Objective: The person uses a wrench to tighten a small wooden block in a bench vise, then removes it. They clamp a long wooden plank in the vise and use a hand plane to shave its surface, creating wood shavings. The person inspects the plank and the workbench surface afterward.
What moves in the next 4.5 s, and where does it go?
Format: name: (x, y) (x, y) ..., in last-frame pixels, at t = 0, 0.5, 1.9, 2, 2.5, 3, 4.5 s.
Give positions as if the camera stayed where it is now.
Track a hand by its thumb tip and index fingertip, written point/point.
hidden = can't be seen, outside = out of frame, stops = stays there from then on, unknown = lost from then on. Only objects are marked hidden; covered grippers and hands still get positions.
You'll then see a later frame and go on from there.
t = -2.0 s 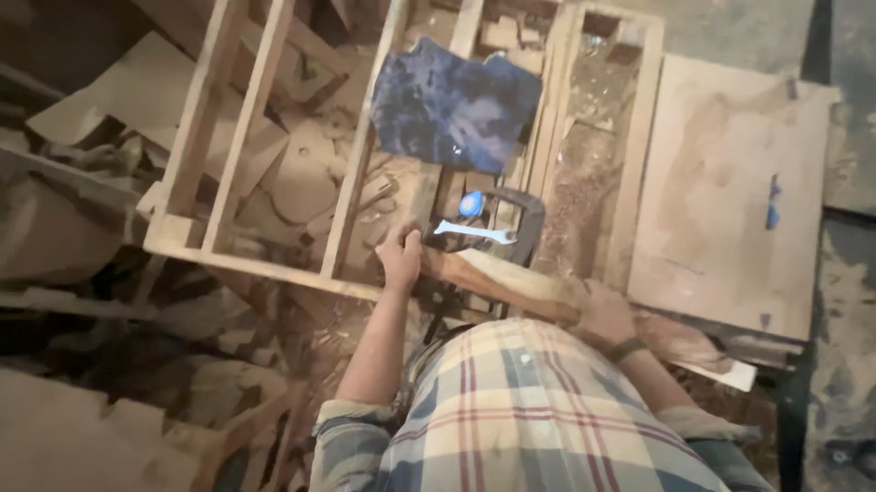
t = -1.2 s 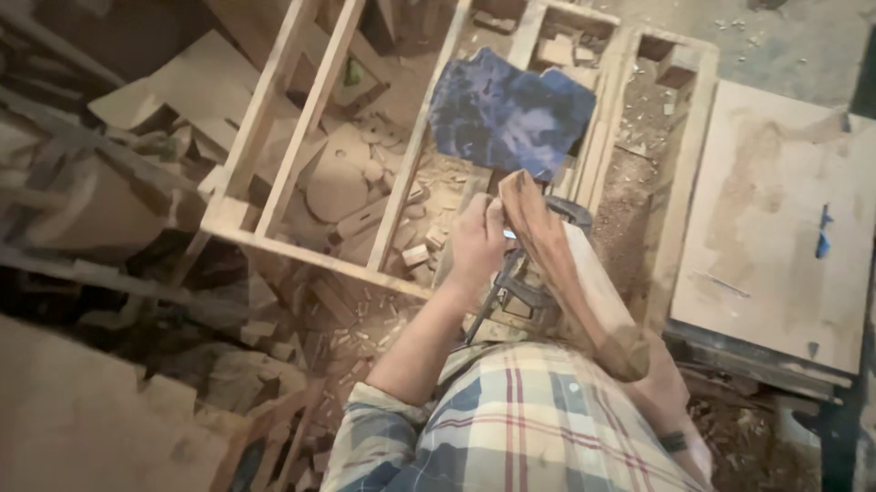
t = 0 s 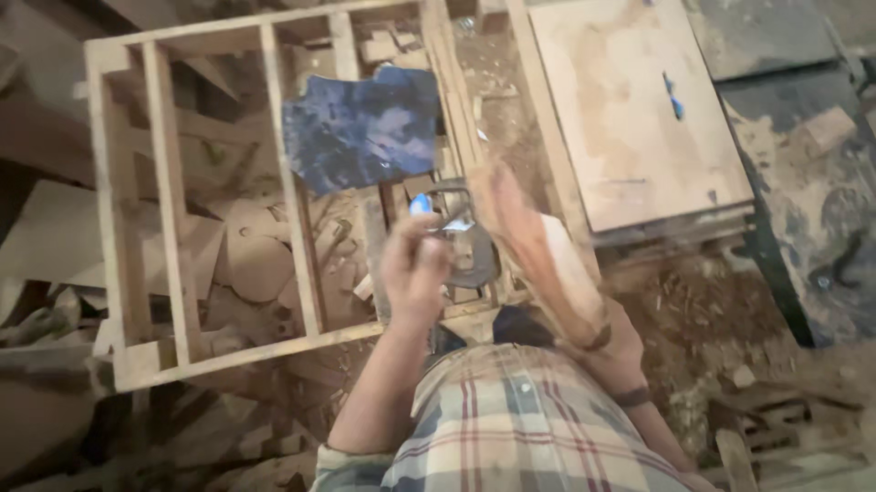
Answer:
long shaped wooden plank: (575, 307) (606, 287) (747, 235) (736, 227) (705, 224) (681, 218) (588, 189)
dark bent metal crank wrench: (449, 221) (456, 227) (718, 216) (721, 214) hidden hidden (642, 150)
left hand: (441, 245)/(442, 224) (437, 251)/(435, 230) (736, 234)/(723, 222) (746, 231)/(730, 223) (655, 176)/(667, 199) (677, 235)/(682, 238) (606, 169)/(603, 186)
right hand: (558, 340)/(597, 295) (595, 313)/(632, 275) (763, 271)/(733, 247) (749, 264)/(732, 234) (704, 257)/(735, 220) (719, 275)/(740, 230) (815, 284)/outside

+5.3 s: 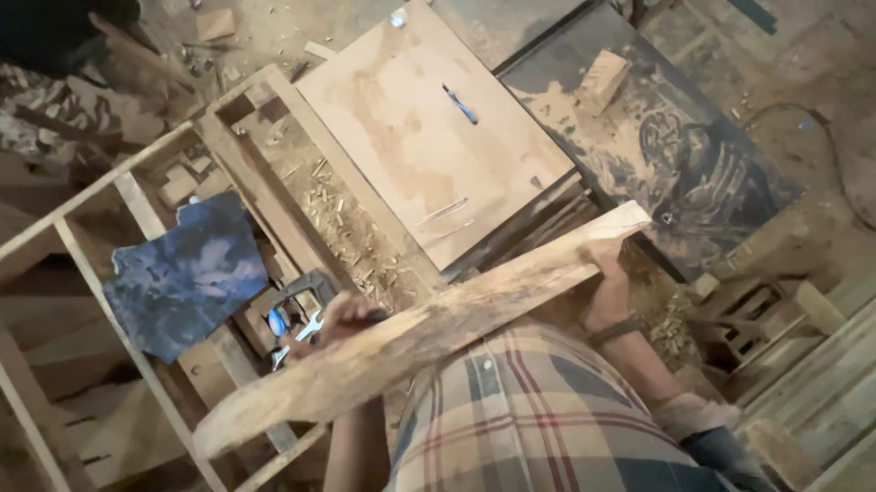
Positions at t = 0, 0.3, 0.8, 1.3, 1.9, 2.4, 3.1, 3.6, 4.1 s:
long shaped wooden plank: (424, 332) (444, 299) (552, 238) (565, 237) (663, 192) (702, 151) (684, 190) (522, 234) (465, 252)
dark bent metal crank wrench: (363, 317) (332, 330) (277, 353) (384, 333) (431, 312) (463, 302) (405, 302) (379, 281) hidden
left hand: (277, 346)/(343, 298) (253, 389)/(273, 330) (272, 347)/(307, 302) (353, 315)/(375, 289) (421, 308)/(434, 274) (474, 309)/(480, 288) (400, 282)/(399, 266) (375, 267)/(374, 246) (426, 258)/(448, 247)
right hand: (594, 251)/(576, 241) (604, 238)/(593, 226) (680, 202)/(676, 172) (655, 242)/(648, 175) (645, 222)/(659, 164) (632, 211)/(678, 171) (650, 218)/(655, 176) (600, 238)/(573, 238) (520, 313)/(515, 293)

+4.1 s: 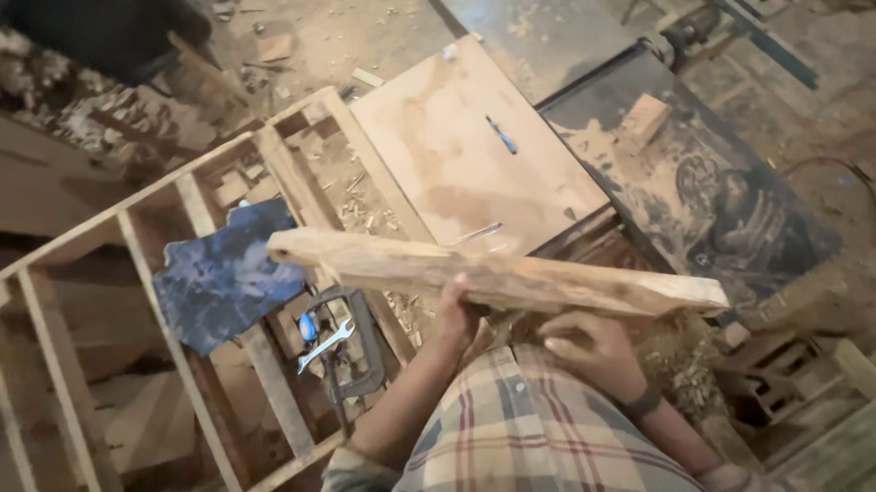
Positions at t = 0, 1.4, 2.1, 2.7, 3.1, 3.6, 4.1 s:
long shaped wooden plank: (500, 276) (707, 130) stops
dark bent metal crank wrench: hidden (558, 280) (462, 222) (470, 220) (541, 202) (639, 178) (657, 181)
thin pen with blue cap: (476, 234) (476, 234) (476, 234) (476, 234) (494, 229) stops
small metal socket: (569, 213) (569, 213) (569, 213) (600, 222) (629, 207) hidden hidden
thin silver drill bit: (492, 251) (492, 251) (492, 251) (509, 242) (521, 236) hidden hidden
left hand: (461, 278)/(482, 270) (573, 286)/(558, 279) (496, 246)/(484, 214) (493, 238)/(495, 219) (539, 232)/(535, 222) (643, 206)/(657, 180) (657, 219)/(667, 189)
right hand: (553, 340)/(549, 321) (733, 199)/(775, 166) (592, 222)/(581, 199) (600, 209)/(596, 203) (630, 202)/(625, 194) (665, 203)/(661, 200) (690, 214)/(697, 199)

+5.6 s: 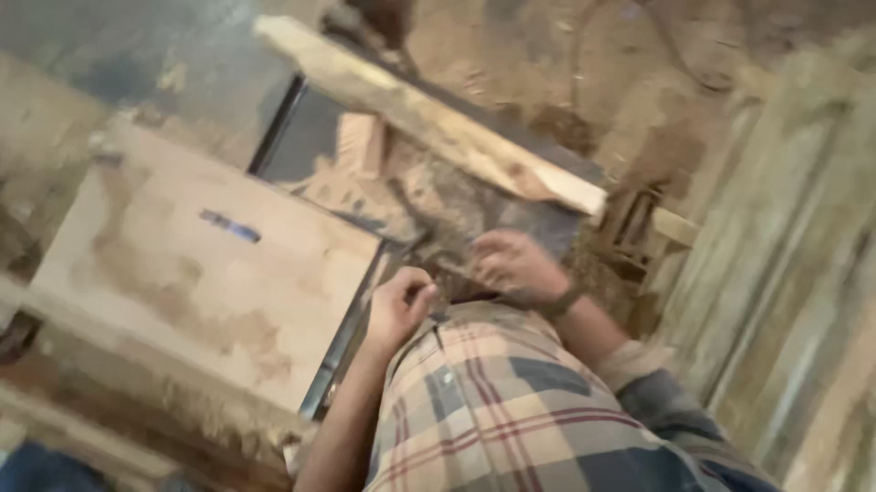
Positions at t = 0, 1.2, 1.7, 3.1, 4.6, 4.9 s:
left hand: (425, 287)/(420, 282) (406, 317)/(402, 310) (332, 361)/(297, 367) (279, 308)/(226, 311) stops
right hand: (495, 258)/(483, 249) (452, 216)/(460, 196) (393, 245)/(387, 225) (275, 216)/(246, 217) stops

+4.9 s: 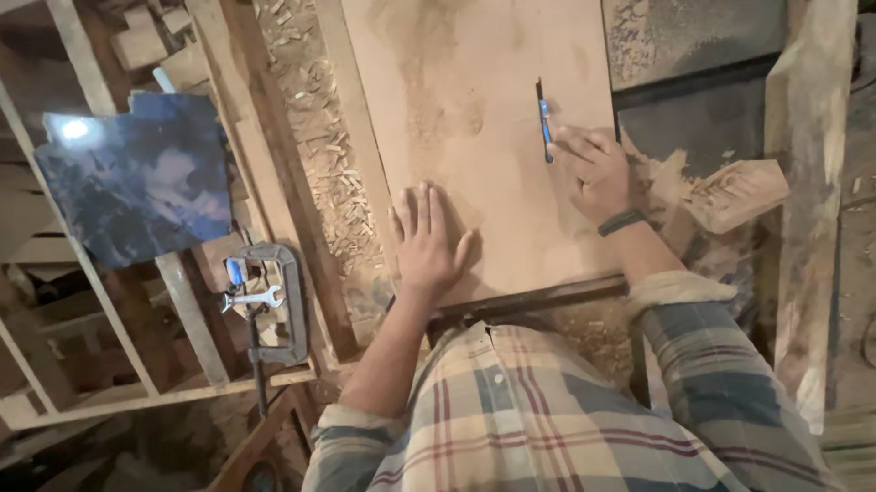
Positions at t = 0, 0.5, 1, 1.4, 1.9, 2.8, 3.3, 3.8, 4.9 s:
left hand: (471, 233)/(429, 189) (467, 236)/(426, 195) (467, 244)/(425, 204) (469, 241)/(427, 202) (474, 233)/(432, 188) (468, 235)/(430, 191) (454, 229)/(421, 188) outside outside
right hand: (567, 163)/(551, 145) (567, 169)/(550, 147) (571, 172)/(552, 147) (570, 171)/(552, 143) (566, 162)/(556, 143) (563, 168)/(551, 145) (555, 176)/(555, 153) (544, 276)/(549, 253) (539, 283)/(539, 264)

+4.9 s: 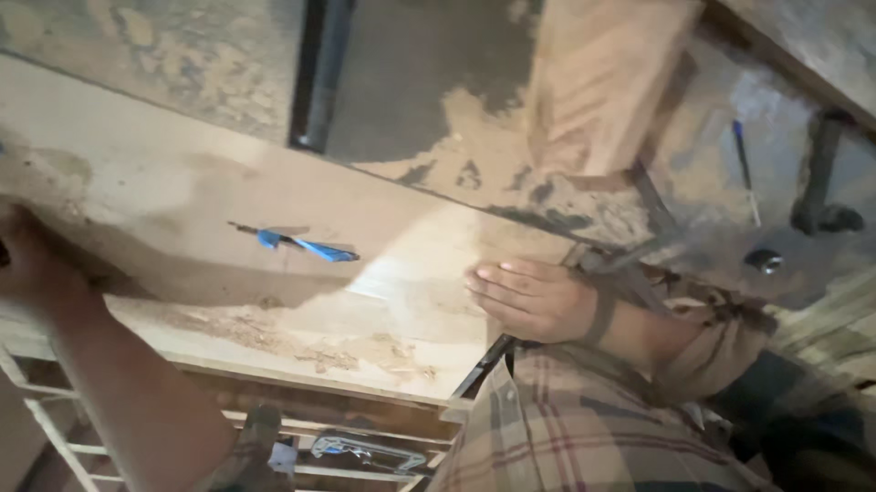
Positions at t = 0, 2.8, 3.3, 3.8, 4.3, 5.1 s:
right hand: (496, 309)/(478, 288) (462, 310)/(457, 306) (464, 310)/(456, 302) (470, 302)/(463, 293) (485, 253)/(496, 222) (491, 258)/(494, 226)

